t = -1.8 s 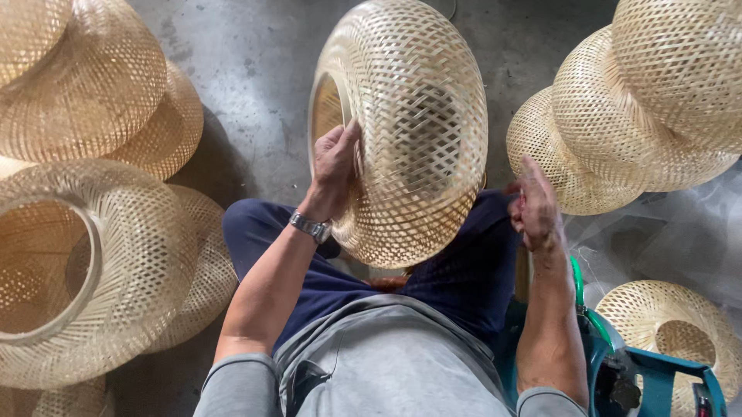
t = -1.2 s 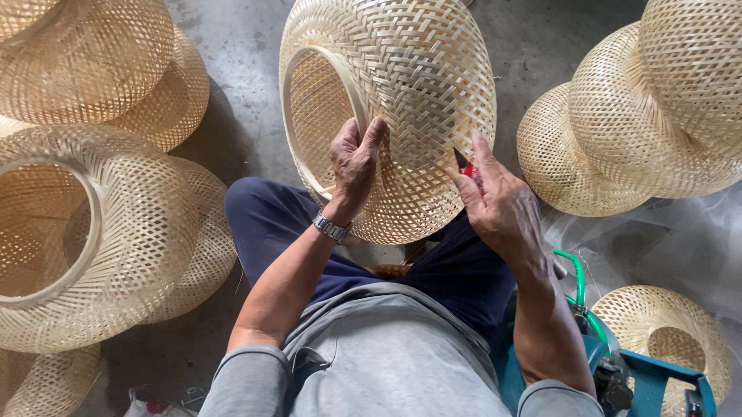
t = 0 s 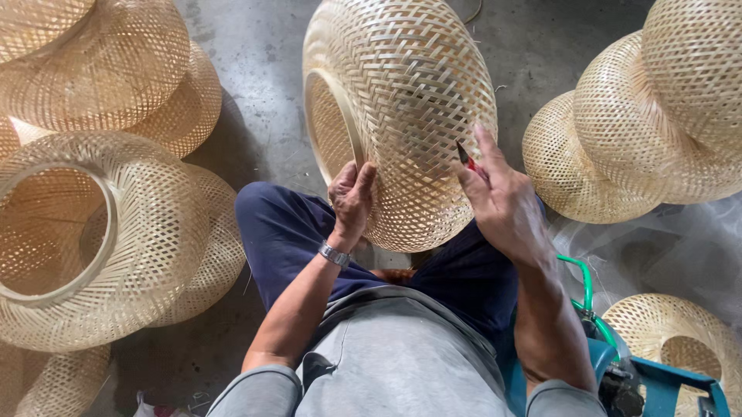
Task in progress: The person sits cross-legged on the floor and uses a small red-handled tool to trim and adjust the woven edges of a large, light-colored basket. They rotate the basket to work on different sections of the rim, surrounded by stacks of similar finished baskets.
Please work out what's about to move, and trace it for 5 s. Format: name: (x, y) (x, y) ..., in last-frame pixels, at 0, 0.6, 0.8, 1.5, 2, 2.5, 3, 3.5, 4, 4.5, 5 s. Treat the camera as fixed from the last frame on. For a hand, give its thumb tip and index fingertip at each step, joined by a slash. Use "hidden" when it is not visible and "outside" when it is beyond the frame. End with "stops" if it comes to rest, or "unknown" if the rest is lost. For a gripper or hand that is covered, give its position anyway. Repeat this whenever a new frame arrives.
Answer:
woven bamboo basket: (401, 122) (369, 117) (371, 119) (376, 129) (394, 138) (409, 134) (408, 140) (412, 142) (413, 138) stops
red-handled trimming tool: (470, 163) (453, 138) (449, 136) (454, 142) (543, 138) (455, 145) (471, 144) (538, 121) (466, 148) (467, 145) (484, 141)
left hand: (369, 168)/(374, 175) (387, 179)/(384, 181) (388, 184)/(385, 178) (387, 189)/(384, 186) (351, 178)/(364, 187) (368, 176)/(374, 188) (374, 176)/(381, 186) (362, 169)/(369, 185) (355, 166)/(367, 176) (359, 165)/(370, 172) (341, 148)/(356, 156)
right hand: (457, 168)/(481, 125) (442, 144)/(466, 103) (438, 143)/(463, 101) (446, 136)/(452, 103) (538, 126)/(552, 93) (448, 158)/(465, 103) (447, 161)/(448, 126) (525, 117)/(540, 81) (457, 161)/(464, 104) (454, 157)/(444, 117) (524, 128)/(531, 94)

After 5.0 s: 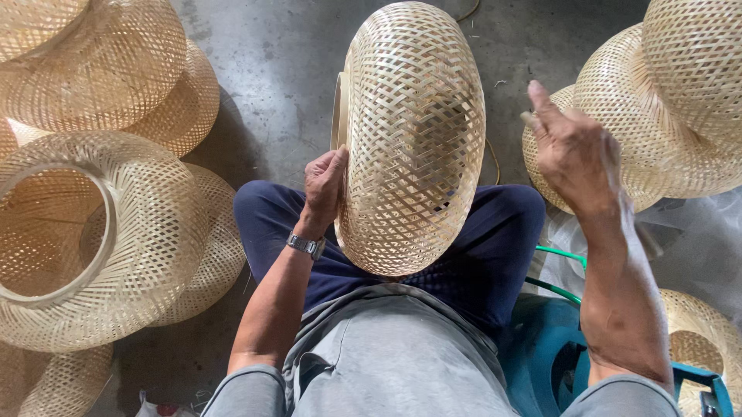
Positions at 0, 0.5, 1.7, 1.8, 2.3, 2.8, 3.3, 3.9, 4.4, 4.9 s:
woven bamboo basket: (410, 138) (412, 128) (400, 133) (404, 126) (413, 108) (407, 117) (401, 131) (411, 129) (379, 104) (369, 100)
red-handled trimming tool: (485, 143) (499, 139) (489, 194) (485, 192) (488, 173) (486, 161) (483, 161) (503, 167) (458, 181) (453, 174)
left hand: (340, 152)/(356, 159) (330, 153)/(351, 155) (323, 114)/(349, 124) (327, 123)/(351, 129) (331, 147)/(351, 152) (332, 169)/(349, 174) (312, 108)/(360, 123) (329, 117)/(357, 116) (314, 120)/(340, 111) (313, 124)/(339, 117)
right hand: (526, 128)/(533, 93) (502, 116)/(474, 137) (483, 165)/(459, 185) (479, 162)/(459, 184) (492, 145)/(479, 170) (477, 143)/(463, 155) (470, 162)/(473, 179) (507, 146)/(511, 125) (451, 192)/(474, 143) (444, 183)/(468, 138)

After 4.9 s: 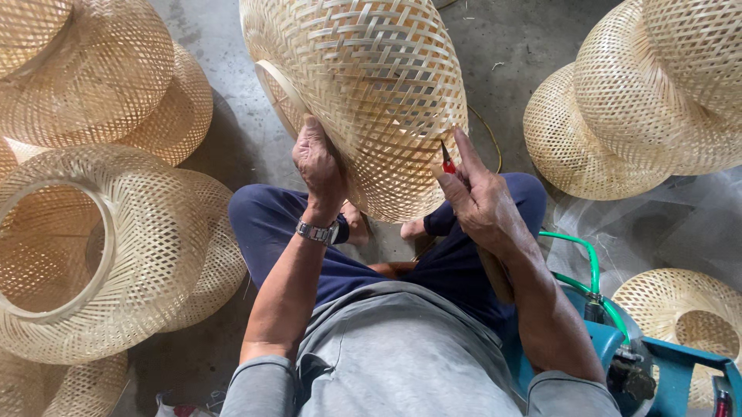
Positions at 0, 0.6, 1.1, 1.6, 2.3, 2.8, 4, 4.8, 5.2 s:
woven bamboo basket: (362, 95) (352, 91) (345, 95) (365, 101) (345, 92) (344, 89) (360, 104) (355, 107) (352, 106)
red-handled trimming tool: (449, 166) (451, 166) (449, 161) (480, 178) (450, 164) (451, 161) (455, 162) (444, 171) (440, 164)
left hand: (307, 122)/(333, 114) (308, 125)/(333, 117) (310, 130)/(332, 125) (307, 129)/(330, 119) (306, 134)/(331, 130) (308, 135)/(331, 129) (315, 131)/(339, 125) (319, 134)/(343, 134) (330, 139)/(350, 143)
right hand: (439, 175)/(462, 129) (443, 174)/(465, 130) (446, 168)/(454, 132) (481, 165)/(493, 123) (443, 168)/(459, 130) (446, 165)/(461, 128) (444, 171)/(465, 120) (432, 182)/(454, 131) (430, 169)/(450, 127)

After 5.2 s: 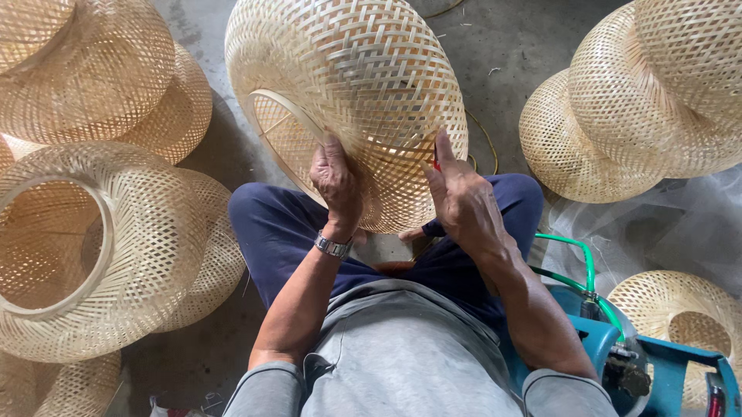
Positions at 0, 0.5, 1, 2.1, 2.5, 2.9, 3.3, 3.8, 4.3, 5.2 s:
woven bamboo basket: (350, 109) (360, 113) (378, 126) (386, 135) (382, 118) (383, 108) (380, 104) (370, 99) (368, 99) (367, 105)
red-handled trimming tool: (437, 166) (436, 180) hidden (576, 223) (531, 165) (457, 188) (450, 185) (454, 177) (447, 183) (449, 196)
left hand: (328, 141)/(348, 145) (338, 143)/(355, 144) (353, 136)/(362, 152) (351, 129)/(363, 149) (319, 118)/(342, 116) (304, 116)/(333, 110) (305, 118)/(332, 107) (304, 123)/(330, 111) (304, 125)/(331, 117) (290, 112)/(322, 106)
right hand: (427, 170)/(447, 129) (433, 186)/(444, 150) (464, 200)/(445, 164) (596, 138)/(598, 112) (520, 166)/(531, 143) (450, 199)/(466, 148) (443, 195)/(465, 149) (447, 182)/(464, 140) (446, 190)/(450, 153) (447, 204)/(462, 152)

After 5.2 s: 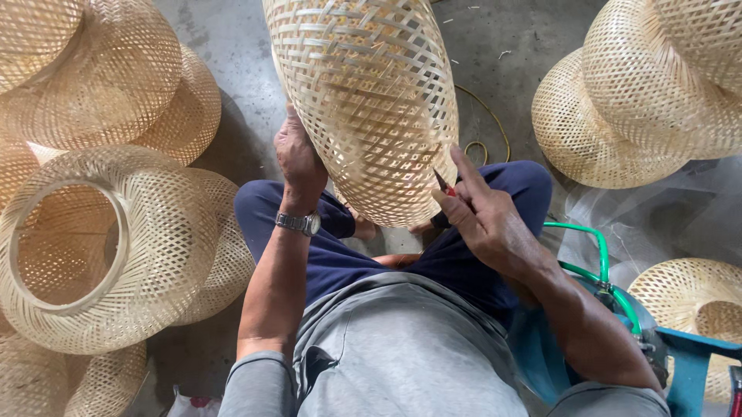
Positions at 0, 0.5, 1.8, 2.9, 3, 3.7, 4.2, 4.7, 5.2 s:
woven bamboo basket: (366, 98) (377, 91) (357, 96) (357, 106) (357, 106) (356, 105) (369, 112) (400, 126) (411, 138)
red-handled trimming tool: (449, 190) (357, 357) (442, 145) (453, 158) (452, 159) (503, 125) (480, 152) (514, 136) (542, 138)
left hand: (288, 108)/(321, 100) (309, 109)/(336, 106) (291, 126)/(318, 117) (284, 128)/(313, 122) (285, 129)/(312, 122) (283, 130)/(310, 120) (283, 120)/(310, 120) (307, 148)/(343, 139) (401, 150)/(433, 150)
right hand: (447, 198)/(462, 144) (365, 219)/(358, 185) (433, 157)/(454, 95) (446, 169)/(456, 108) (446, 171)/(455, 109) (488, 120)/(474, 129) (469, 124)/(446, 129) (508, 125)/(490, 141) (541, 151)/(526, 165)

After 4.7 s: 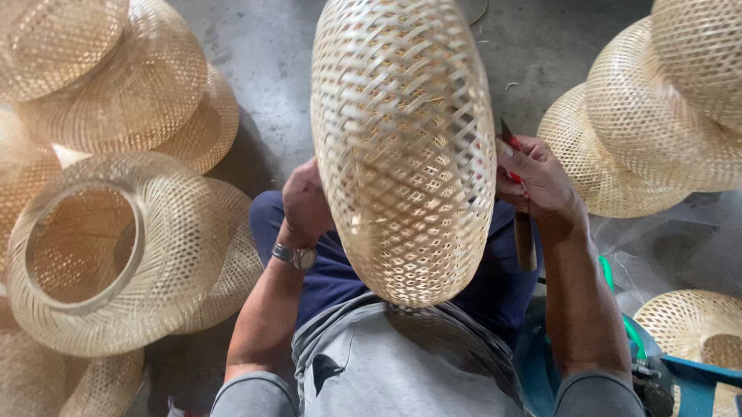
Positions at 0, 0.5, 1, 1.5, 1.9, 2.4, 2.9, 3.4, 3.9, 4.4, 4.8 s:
woven bamboo basket: (403, 145) (414, 156) (412, 158) (407, 154) (401, 156) (424, 169) (427, 180) (433, 177) (445, 143) (449, 143) (446, 138)
red-handled trimming tool: (511, 156) (538, 159) (550, 169) (554, 166) (547, 166) (553, 174) (549, 174) (558, 181) (550, 150) (548, 154) (535, 177)
left hand: (313, 163)/(348, 155) (404, 167)/(435, 168) (449, 208)/(475, 216) (448, 212)/(473, 218) (434, 202)/(458, 204) (440, 204)/(466, 204) (468, 220)/(491, 222) (450, 195)/(472, 192) (359, 188)/(364, 178) (343, 84)/(388, 132) (357, 69)/(385, 85)
right hand: (505, 146)/(488, 160) (537, 171)/(523, 184) (548, 181)/(519, 178) (549, 179)/(521, 177) (544, 180)/(516, 180) (556, 186)/(528, 186) (545, 186)/(520, 184) (553, 188)/(525, 185) (548, 148)/(540, 160) (543, 146)/(534, 159) (541, 154)/(521, 169)

